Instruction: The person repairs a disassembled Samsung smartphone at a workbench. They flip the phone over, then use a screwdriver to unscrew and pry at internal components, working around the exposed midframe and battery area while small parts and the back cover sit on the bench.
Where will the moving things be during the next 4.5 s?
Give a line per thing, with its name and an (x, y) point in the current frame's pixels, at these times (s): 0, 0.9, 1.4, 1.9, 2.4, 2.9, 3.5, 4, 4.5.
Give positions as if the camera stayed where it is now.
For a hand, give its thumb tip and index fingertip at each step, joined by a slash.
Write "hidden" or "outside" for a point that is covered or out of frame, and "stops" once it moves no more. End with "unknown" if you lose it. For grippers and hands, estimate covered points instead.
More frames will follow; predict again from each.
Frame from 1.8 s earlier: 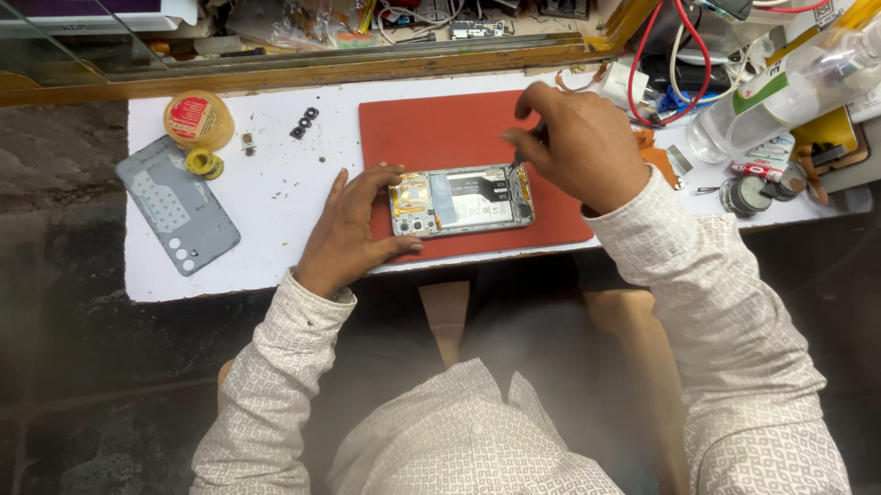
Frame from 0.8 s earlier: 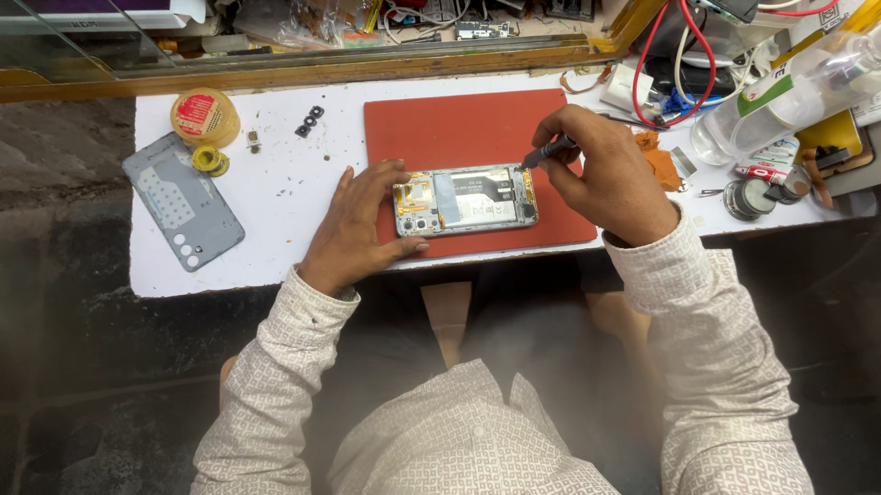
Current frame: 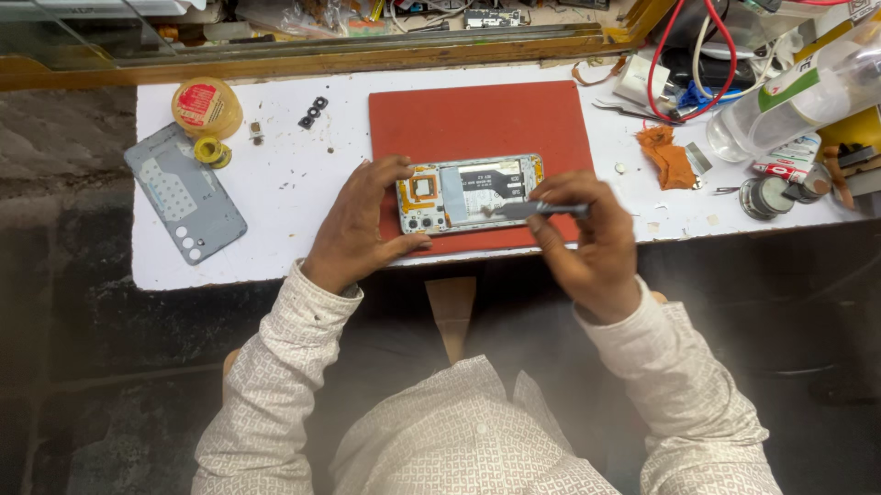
grey precision screwdriver: (537, 209) (621, 146) (598, 137) (592, 131) (564, 167) (565, 178) (566, 180) (565, 174) (589, 168)
right hand: (533, 221)/(549, 198) (633, 151)/(654, 132) (626, 139)/(605, 125) (607, 157)/(600, 118) (576, 176)/(566, 156) (575, 187)/(565, 172) (578, 183)/(565, 173) (579, 178)/(567, 170) (598, 168)/(593, 160)

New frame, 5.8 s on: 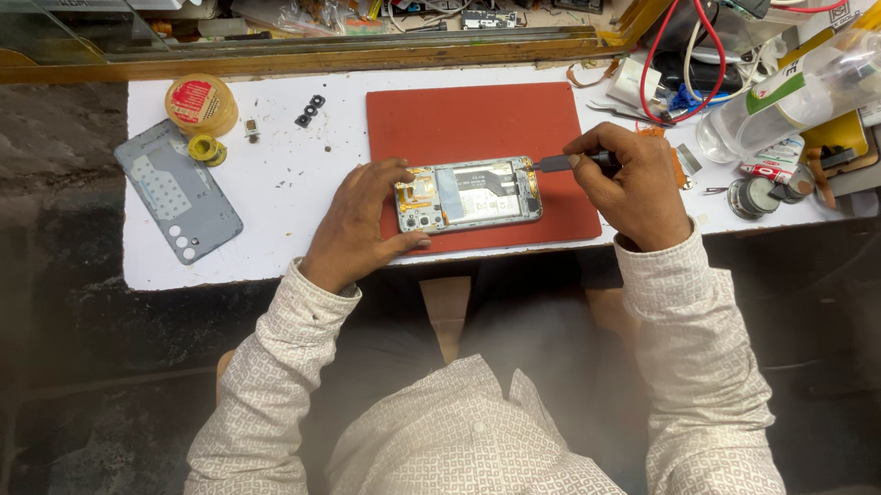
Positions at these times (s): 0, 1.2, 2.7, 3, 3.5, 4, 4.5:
grey precision screwdriver: (570, 162) (537, 137) (496, 215) (488, 213) (482, 213) (480, 211) (451, 202)
left hand: (429, 246)/(405, 176) (428, 245)/(405, 175) (430, 242)/(414, 172) (439, 238)/(416, 172) (347, 205)/(286, 153) (290, 210)/(232, 164) (296, 209)/(248, 157)
right hand: (577, 156)/(572, 153) (525, 146)/(525, 114) (495, 225)/(496, 201) (486, 224)/(484, 200) (480, 223)/(478, 203) (473, 221)/(471, 198) (437, 193)/(446, 182)

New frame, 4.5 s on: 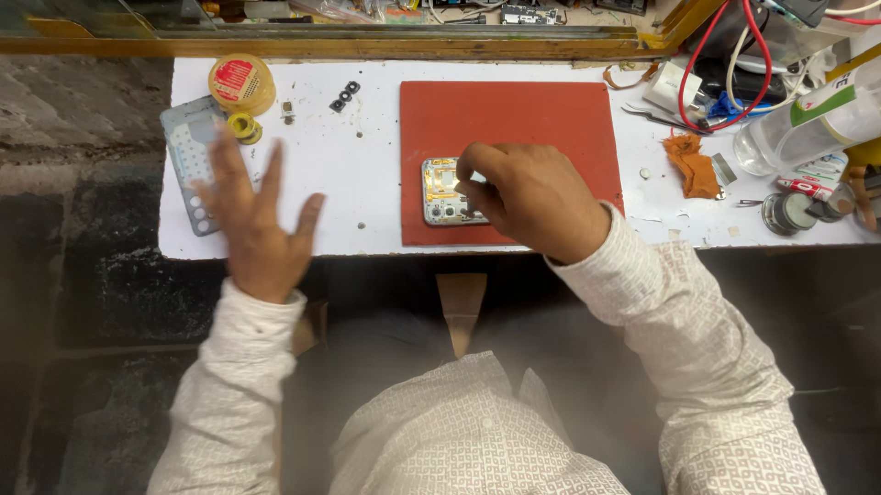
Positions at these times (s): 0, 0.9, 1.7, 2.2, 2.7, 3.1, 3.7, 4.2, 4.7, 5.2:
grey precision screwdriver: (476, 197) (487, 191) (481, 197) (480, 200) (493, 211) (482, 191) (502, 168) (504, 165) (484, 157) (474, 163)
left hand: (322, 194)/(279, 139) (449, 240)/(437, 148) (447, 239)/(437, 146) (447, 239)/(440, 148) (450, 234)/(444, 160) (438, 212)/(437, 182) (373, 165)/(364, 169) (358, 164)/(349, 170) (360, 163)/(349, 168) (363, 164)/(346, 159)
right hand: (462, 186)/(472, 176) (472, 197)/(479, 171) (471, 212)/(472, 173) (478, 209)/(468, 175) (507, 220)/(485, 208) (488, 204)/(478, 185) (496, 178)/(500, 152) (499, 176)/(502, 149) (470, 162)/(479, 139) (472, 171)/(459, 143)

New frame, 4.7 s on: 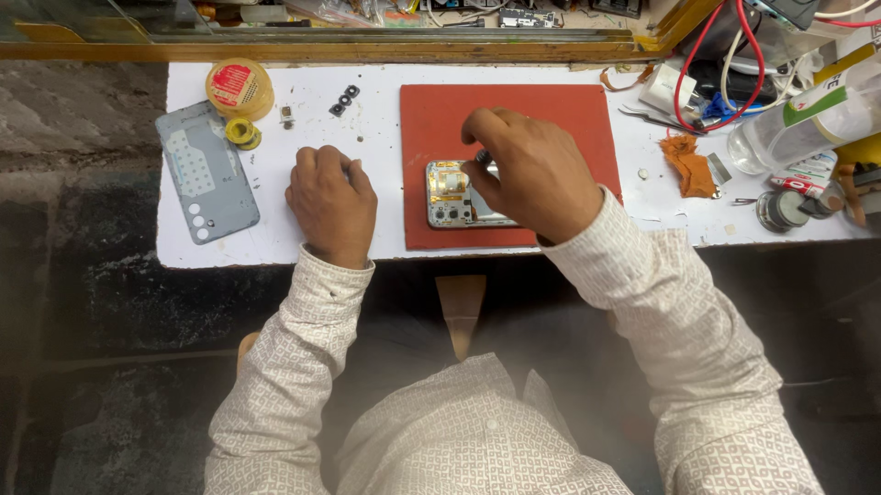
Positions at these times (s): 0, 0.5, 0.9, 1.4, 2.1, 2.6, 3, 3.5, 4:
grey precision screwdriver: (483, 159) (473, 165) (482, 157) (480, 161) (488, 153) (491, 158) (494, 159) (553, 153) (564, 155)
left hand: (356, 166)/(346, 172) (360, 168)/(343, 162) (367, 158)/(334, 137) (372, 160)/(340, 133) (332, 157)/(321, 131) (407, 169)/(392, 145) (421, 184)/(418, 159) (426, 198)/(421, 191) (445, 182)/(436, 178)
right hand: (469, 164)/(478, 141) (472, 173)/(458, 145) (474, 160)/(477, 129) (466, 174)/(471, 137) (468, 166)/(479, 131) (490, 169)/(482, 148) (484, 168)/(484, 143) (547, 156)/(568, 132) (557, 155)/(584, 141)

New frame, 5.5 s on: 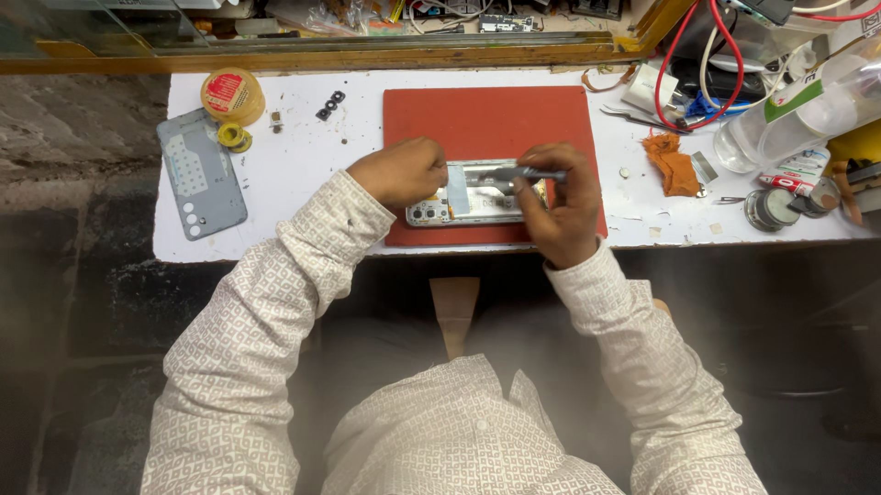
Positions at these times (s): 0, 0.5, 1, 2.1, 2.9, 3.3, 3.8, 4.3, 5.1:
grey precision screwdriver: (523, 173) (491, 176) (483, 173) (474, 165) (569, 150) stops
left hand: (445, 175)/(436, 185) (444, 175)/(429, 193) (447, 174)/(428, 194) (454, 176)/(450, 181) (443, 182)/(435, 181) (440, 182)/(441, 178) (437, 182)/(436, 178) (435, 168)/(435, 164) (335, 163)/(327, 158)
right hand: (516, 181)/(534, 159) (486, 181)/(493, 157) (483, 183)/(480, 159) (462, 171)/(464, 148) (563, 155)/(580, 145) (559, 156)/(578, 143) (555, 157)/(574, 143) (556, 156)/(576, 142) (561, 160)/(583, 141)

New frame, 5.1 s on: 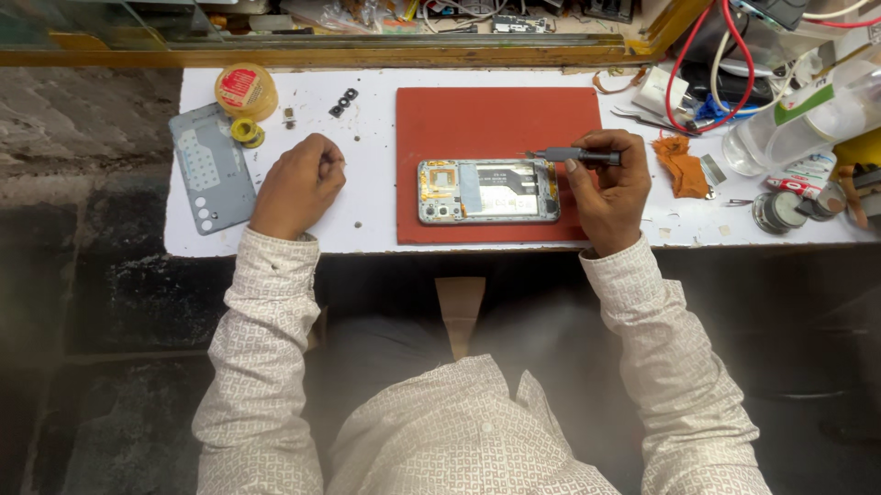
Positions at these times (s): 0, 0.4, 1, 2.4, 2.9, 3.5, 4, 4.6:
grey precision screwdriver: (577, 155) (580, 158) (582, 161) (496, 152) (467, 139) stops
left hand: (343, 161)/(335, 157) (344, 158)/(337, 156) (337, 156)/(327, 138) (392, 174)/(382, 162) (392, 172)/(383, 164) stops
right hand: (569, 161)/(592, 142) (573, 163)/(595, 144) (575, 165)/(599, 145) (495, 161)/(496, 136) (455, 132)/(463, 127) (463, 138)/(451, 119) (463, 157)/(446, 105) (471, 164)/(452, 107)

